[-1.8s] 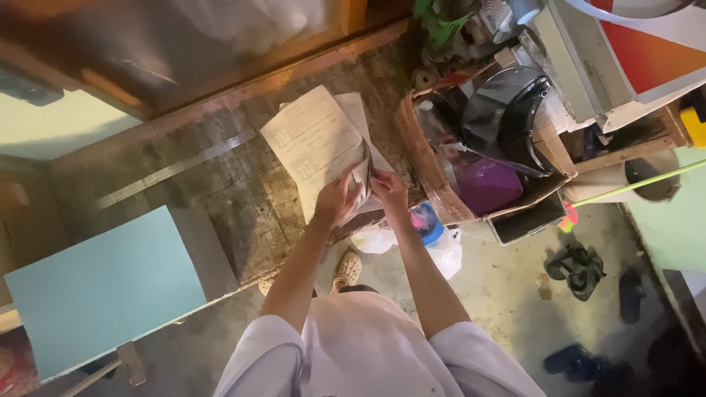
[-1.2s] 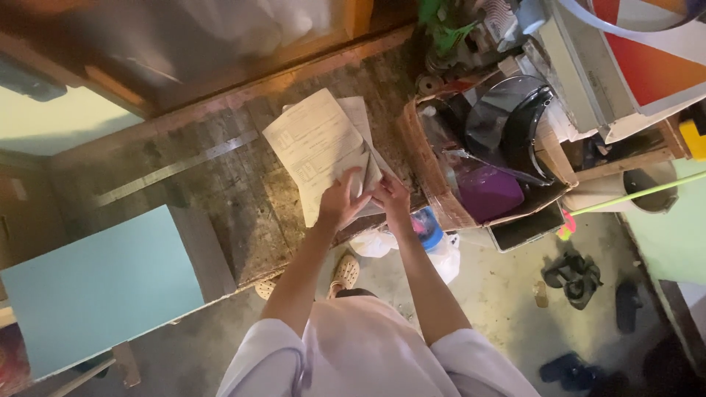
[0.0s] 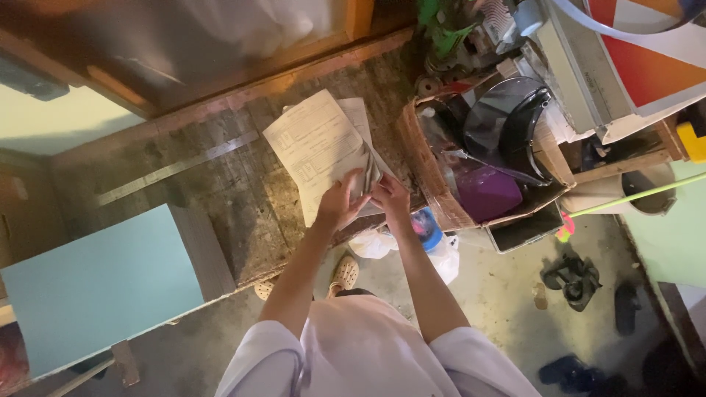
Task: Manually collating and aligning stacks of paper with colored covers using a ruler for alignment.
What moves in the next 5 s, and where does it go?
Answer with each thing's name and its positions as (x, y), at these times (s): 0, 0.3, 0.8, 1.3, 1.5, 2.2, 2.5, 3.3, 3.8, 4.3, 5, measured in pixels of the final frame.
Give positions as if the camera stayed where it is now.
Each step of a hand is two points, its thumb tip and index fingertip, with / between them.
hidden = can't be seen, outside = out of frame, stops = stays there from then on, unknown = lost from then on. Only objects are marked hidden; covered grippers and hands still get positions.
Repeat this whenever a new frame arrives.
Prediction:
left hand: (371, 198)/(362, 170) (375, 194)/(361, 168) (376, 187)/(360, 167) (380, 187)/(364, 168) (379, 186)/(365, 167) (361, 200)/(370, 176) (361, 203)/(378, 178) (377, 185)/(365, 175) (374, 184)/(356, 176) (375, 188)/(357, 179) (355, 182)/(352, 184)
right hand: (372, 182)/(381, 171) (378, 179)/(387, 166) (380, 178)/(377, 176) (383, 175)/(382, 169) (386, 173)/(382, 172) (386, 175)/(388, 167) (383, 178)/(387, 169) (385, 181)/(388, 177) (377, 180)/(383, 162) (379, 177)/(382, 161) (368, 179)/(373, 176)

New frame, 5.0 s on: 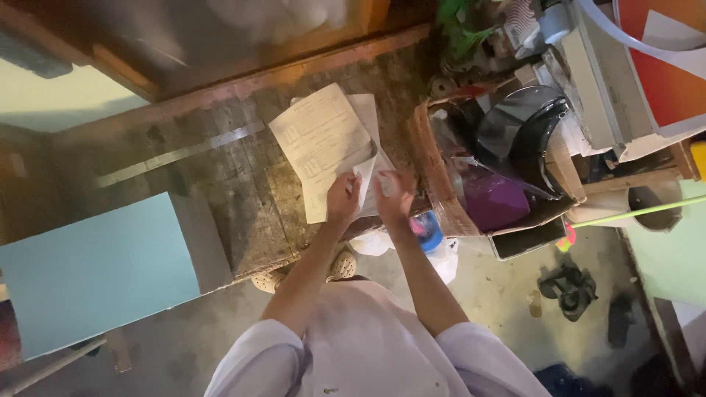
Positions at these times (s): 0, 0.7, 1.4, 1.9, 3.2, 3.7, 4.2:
bundle of printed forms with blue cover: (327, 142) (324, 140) (313, 131) (329, 187) (397, 260) (349, 165) (351, 175)
left hand: (360, 178)/(356, 180) (366, 195)/(351, 159) (317, 167)/(328, 152) (249, 184)/(242, 169) (368, 345)/(368, 344) (292, 184)/(281, 176) (303, 178)/(284, 167)
right hand: (373, 176)/(379, 173) (352, 174)/(367, 161) (367, 152)/(386, 130) (392, 191)/(391, 178) (449, 183)/(452, 175) (402, 179)/(422, 172) (394, 174)/(429, 168)

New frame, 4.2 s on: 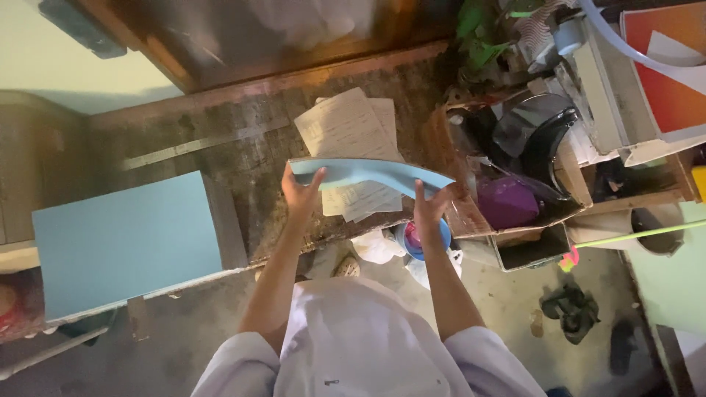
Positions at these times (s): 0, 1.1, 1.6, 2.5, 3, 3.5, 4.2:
bundle of printed forms with blue cover: (370, 173) (412, 178) (374, 172) (356, 182) (368, 183) (363, 180) (363, 180)
left hand: (326, 172)/(309, 161) (343, 204)/(339, 204) (335, 174)/(312, 158) (297, 180)/(282, 171) (320, 188)/(308, 187) (305, 240)/(300, 221) (115, 303)/(166, 268)
right hand: (410, 176)/(442, 173) (435, 178)/(458, 167) (416, 185)/(442, 176) (408, 175)/(426, 161) (405, 160)/(419, 147) (380, 216)/(390, 203) (148, 308)/(172, 294)

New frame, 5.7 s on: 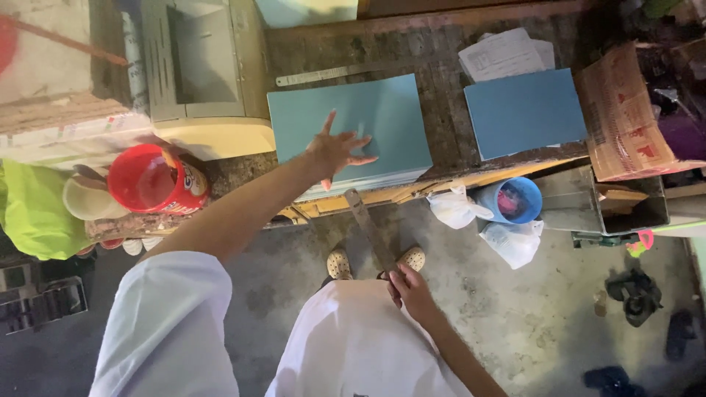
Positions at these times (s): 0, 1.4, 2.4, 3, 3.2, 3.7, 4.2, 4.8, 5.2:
bundle of printed forms with blue cover: (525, 114) (525, 114) (529, 111) (563, 105) (590, 124) (556, 126) (547, 131) (566, 79) (561, 99)
short worn metal ruler: (371, 232) (352, 161) stops
left hand: (324, 197)/(374, 161) (491, 134)/(469, 118) (501, 113)/(469, 112) (528, 116)/(544, 99) (551, 126)/(563, 104) (490, 106)/(483, 96) (490, 91)/(486, 79) (516, 83)/(507, 79) (527, 93)/(508, 95)
right hand: (391, 273)/(388, 277) (539, 141)/(542, 134) (529, 118)/(531, 104) (559, 105)/(571, 97) (629, 96)/(615, 96) (643, 151)/(625, 144) (594, 161)/(608, 147) (604, 109)/(615, 118) (601, 115)/(617, 120)

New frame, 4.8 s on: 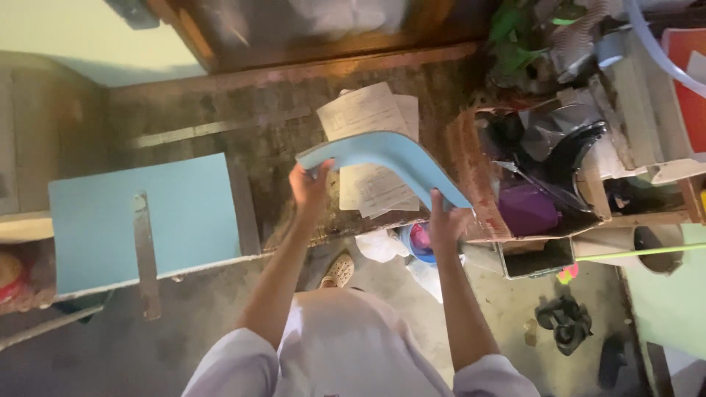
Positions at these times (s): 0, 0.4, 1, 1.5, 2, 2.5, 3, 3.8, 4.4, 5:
bundle of printed forms with blue cover: (388, 154) (402, 167) (446, 255) (428, 250) (342, 191) (175, 212) (142, 217) (163, 213) (163, 215) (155, 218)
left hand: (332, 160)/(323, 156) (360, 163)/(347, 163) (399, 272)/(392, 283) (367, 266)/(366, 270) (252, 206)/(242, 211) (83, 236)/(64, 241) (55, 227)/(43, 220) (82, 217)/(73, 210) stops
right hand: (428, 187)/(450, 192) (441, 185)/(464, 187) (471, 208)/(473, 204) (486, 200)/(494, 194) (405, 175)/(422, 164) (248, 193)/(259, 181) (204, 187)/(213, 186) (215, 190)/(230, 187) (230, 198)/(245, 182) (232, 218)/(239, 201)

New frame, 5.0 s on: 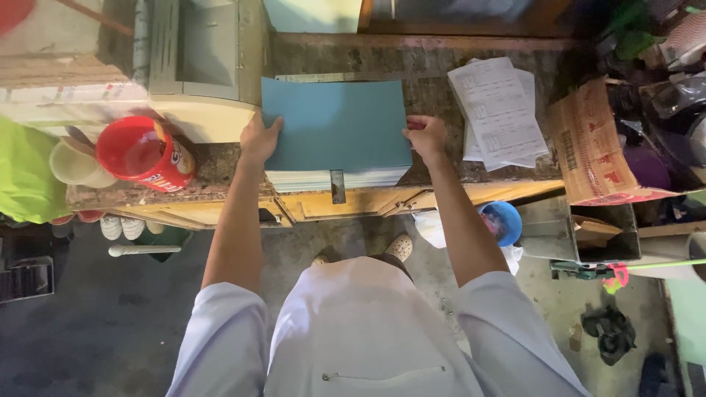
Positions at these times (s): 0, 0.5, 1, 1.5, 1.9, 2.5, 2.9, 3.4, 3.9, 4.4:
left hand: (280, 117)/(263, 114) (279, 117)/(262, 116) (277, 117)/(261, 114) (278, 116)/(261, 112) (279, 116)/(263, 114) (268, 134)/(266, 152) (269, 131)/(267, 144) (273, 109)/(261, 122) (281, 99)/(266, 112) (276, 89)/(263, 104)
right hand: (404, 132)/(409, 119) (402, 132)/(409, 120) (397, 173)/(409, 130) (400, 169)/(406, 133) (402, 168)/(406, 132) (404, 125)/(411, 144) (406, 119)/(414, 137) (399, 93)/(411, 108) (393, 81)/(405, 97) (396, 69)/(405, 86)

